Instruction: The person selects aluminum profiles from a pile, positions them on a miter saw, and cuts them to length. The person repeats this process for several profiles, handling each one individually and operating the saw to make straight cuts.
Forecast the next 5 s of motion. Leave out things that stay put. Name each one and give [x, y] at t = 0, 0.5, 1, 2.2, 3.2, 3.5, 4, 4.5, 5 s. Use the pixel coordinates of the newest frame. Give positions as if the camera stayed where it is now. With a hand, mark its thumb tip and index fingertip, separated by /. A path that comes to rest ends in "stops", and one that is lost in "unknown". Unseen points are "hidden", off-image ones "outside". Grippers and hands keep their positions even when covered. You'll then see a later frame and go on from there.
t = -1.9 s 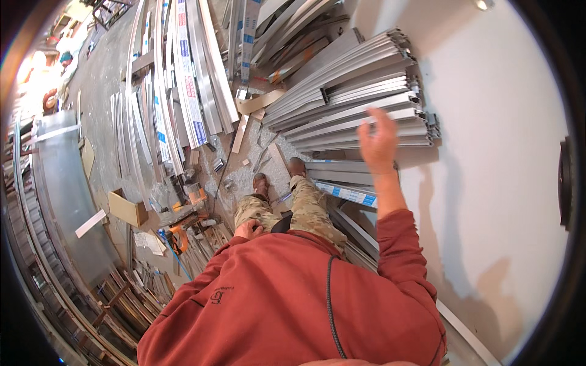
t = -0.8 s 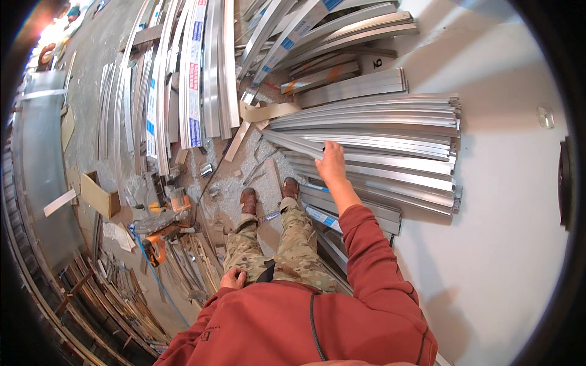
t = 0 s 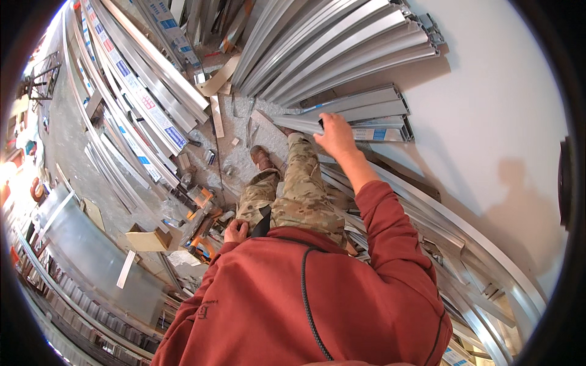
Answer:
short aluminum profile: [300, 123] [318, 117] [330, 104] [340, 104] stops
hollow aluminum profile: hidden hidden hidden outside [158, 94] [174, 86] [184, 87] [172, 110] [183, 144]
hollow aluminum profile: hidden hidden hidden hidden [318, 23] [269, 52] [197, 77] [189, 97] [207, 136]
left hand: [245, 222]/[244, 222] [248, 219]/[247, 219] [258, 220]/[257, 220] outside [179, 90]/[131, 88] [191, 89]/[170, 85] [216, 102]/[164, 82] [192, 116]/[163, 121] [222, 138]/[176, 139]
right hand: [316, 135]/[322, 116] [341, 130]/[346, 111] [351, 114]/[352, 98] [390, 56]/[391, 46] outside [267, 49]/outside [176, 111]/[185, 44] [187, 141]/[173, 105] [233, 153]/[214, 107]

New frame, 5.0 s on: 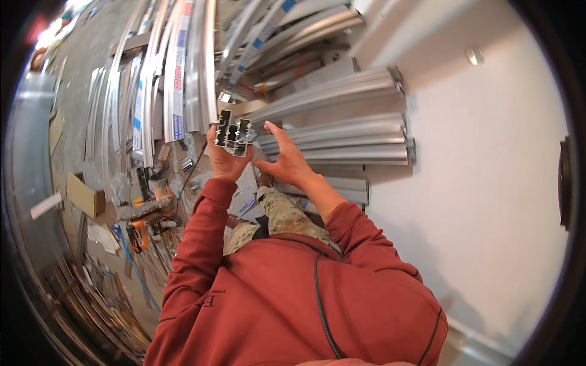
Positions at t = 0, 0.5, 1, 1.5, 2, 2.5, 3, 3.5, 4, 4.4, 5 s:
hollow aluminum profile: [223, 130] [220, 114] [229, 115] [236, 123] [241, 114] [335, 103] [351, 107] [322, 120] [218, 179] [166, 267] [173, 333]
hollow aluminum profile: [242, 138] [229, 121] [241, 121] [253, 131] [255, 126] [333, 117] [339, 117] [339, 117] [339, 117] [339, 117] hidden
hollow aluminum profile: [353, 161] [353, 161] [324, 163] [275, 153] [318, 154] [329, 166] [331, 168] [322, 168] [273, 187] [207, 244] [195, 295]
left hand: [252, 146]/[222, 123] [250, 138]/[226, 115] [249, 141]/[229, 116] [252, 149]/[237, 122] [256, 144]/[240, 114] [331, 127]/[327, 96] [353, 127]/[346, 99] [319, 127]/[316, 111] [237, 193]/[219, 172] [165, 280]/[157, 249] [187, 342]/[159, 345]
right hand: [259, 160]/[270, 123] [387, 164]/[407, 159] [327, 169]/[341, 155] [269, 165]/[269, 143] [319, 157]/[326, 144] [340, 171]/[348, 160] [343, 170]/[353, 160] [327, 171]/[335, 159] [257, 207]/[252, 181] [204, 300]/[188, 275] [175, 329]/[152, 305]

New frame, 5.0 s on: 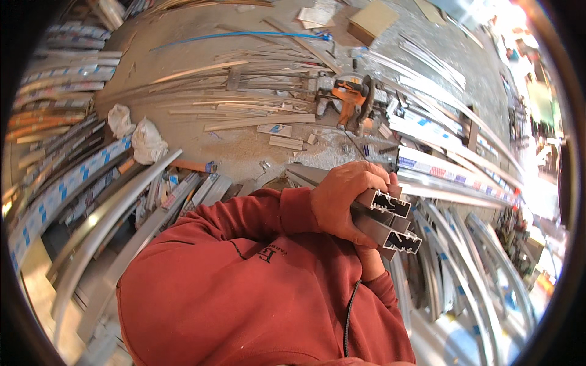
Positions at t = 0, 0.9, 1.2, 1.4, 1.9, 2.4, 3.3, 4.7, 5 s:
hollow aluminum profile: [366, 197] [244, 98] [216, 76] [220, 62] outside outside outside outside outside
hollow aluminum profile: [375, 229] [256, 105] [225, 80] [229, 65] [274, 0] outside outside outside outside
left hand: [375, 238]/[387, 189] [248, 128]/[244, 107] [219, 100]/[222, 92] [222, 81]/[224, 78] [259, 5]/[257, 20] outside outside outside outside
right hand: [380, 215]/[402, 188] [304, 37]/[292, 38] [249, 16]/[247, 27] [254, 7]/[250, 18] outside outside outside outside outside

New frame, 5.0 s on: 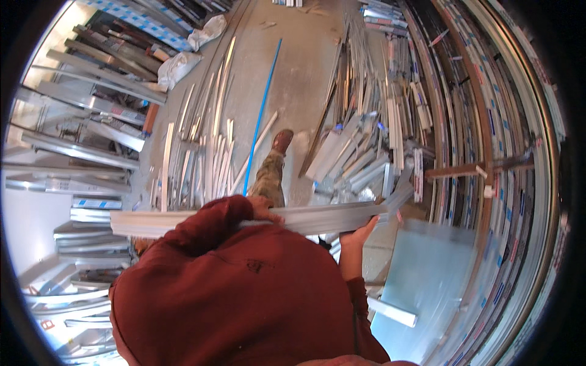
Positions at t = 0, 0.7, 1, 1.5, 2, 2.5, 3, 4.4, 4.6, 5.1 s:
hollow aluminum profile: [279, 213] [277, 61] [295, 25] outside outside outside outside outside stops
hollow aluminum profile: [288, 224] [290, 63] [304, 28] outside outside outside outside outside stops
left hand: [281, 224]/[272, 212] [276, 56]/[268, 72] [291, 21]/[281, 33] outside outside outside outside outside stops
right hand: [378, 217]/[367, 204] [351, 41]/[340, 45] [350, 14]/[342, 22] outside outside outside outside outside outside outside

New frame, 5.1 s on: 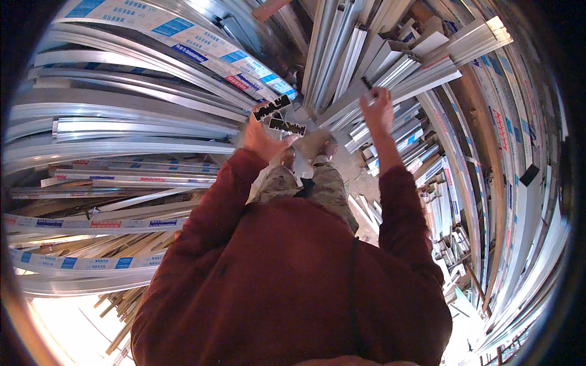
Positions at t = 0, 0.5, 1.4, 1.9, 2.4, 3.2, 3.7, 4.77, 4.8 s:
hollow aluminum profile: [273, 109] [278, 120] [268, 136] [270, 132] [266, 107] [267, 111] [240, 91] [239, 117] [242, 118]
hollow aluminum profile: [287, 127] [286, 141] [276, 154] [282, 150] [277, 128] [269, 135] [244, 115] [244, 136] [246, 138]
narrow aluminum profile: [350, 97] [319, 136] [346, 80] stops
slim aluminum profile: hidden [384, 81] [384, 81] [380, 91] [347, 128] [304, 140] [283, 130] [351, 121] [354, 120]
left hand: [292, 139]/[271, 107] [285, 151]/[277, 114] [277, 165]/[270, 129] [284, 154]/[272, 122] [281, 140]/[276, 125] [271, 151]/[276, 130] [252, 133]/[263, 114] [250, 146]/[261, 128] [251, 147]/[262, 130]
right hand: [362, 99]/[372, 90] [316, 146]/[334, 127] [346, 79]/[363, 77] [399, 69]/[416, 60] [350, 132]/[361, 124] [298, 152]/[313, 142] [277, 146]/[296, 132] [360, 123]/[374, 123] [364, 121]/[377, 122]

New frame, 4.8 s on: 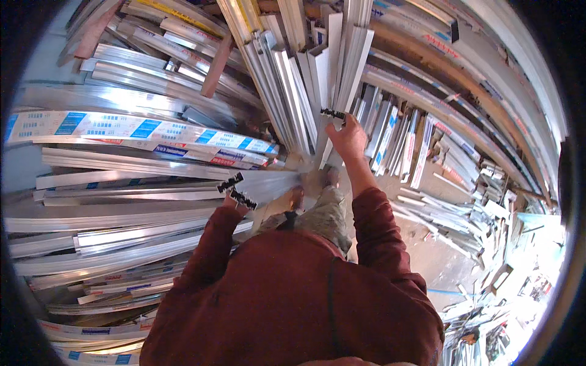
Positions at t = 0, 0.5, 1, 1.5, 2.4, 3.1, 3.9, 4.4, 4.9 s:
hollow aluminum profile: [237, 182] [252, 185] [263, 182] [282, 170] [286, 183] [290, 193] [270, 180] [274, 162] [268, 164]
hollow aluminum profile: [249, 197] [265, 197] [278, 194] [290, 189] [287, 199] [290, 207] [268, 196] [272, 178] [268, 181]
slim aluminum profile: [327, 133] [334, 111] [335, 98] [335, 98] hidden hidden hidden hidden hidden
long wide aluminum profile: hidden hidden hidden [135, 169] [135, 169] [135, 169] [113, 155] [106, 157] [106, 163]
left hand: [257, 203]/[259, 184] [272, 204]/[270, 189] [279, 203]/[275, 191] [289, 198]/[277, 169] [282, 216]/[273, 181] [277, 214]/[262, 187] [138, 145]/[132, 154] [139, 144]/[134, 152] [138, 149]/[132, 157]
right hand: [330, 125]/[342, 119] [334, 94]/[346, 92] [343, 84]/[358, 74] [274, 210]/[277, 161] [282, 210]/[291, 185] [290, 222]/[290, 188] [263, 210]/[269, 198] [266, 196]/[278, 174] [258, 197]/[270, 175]

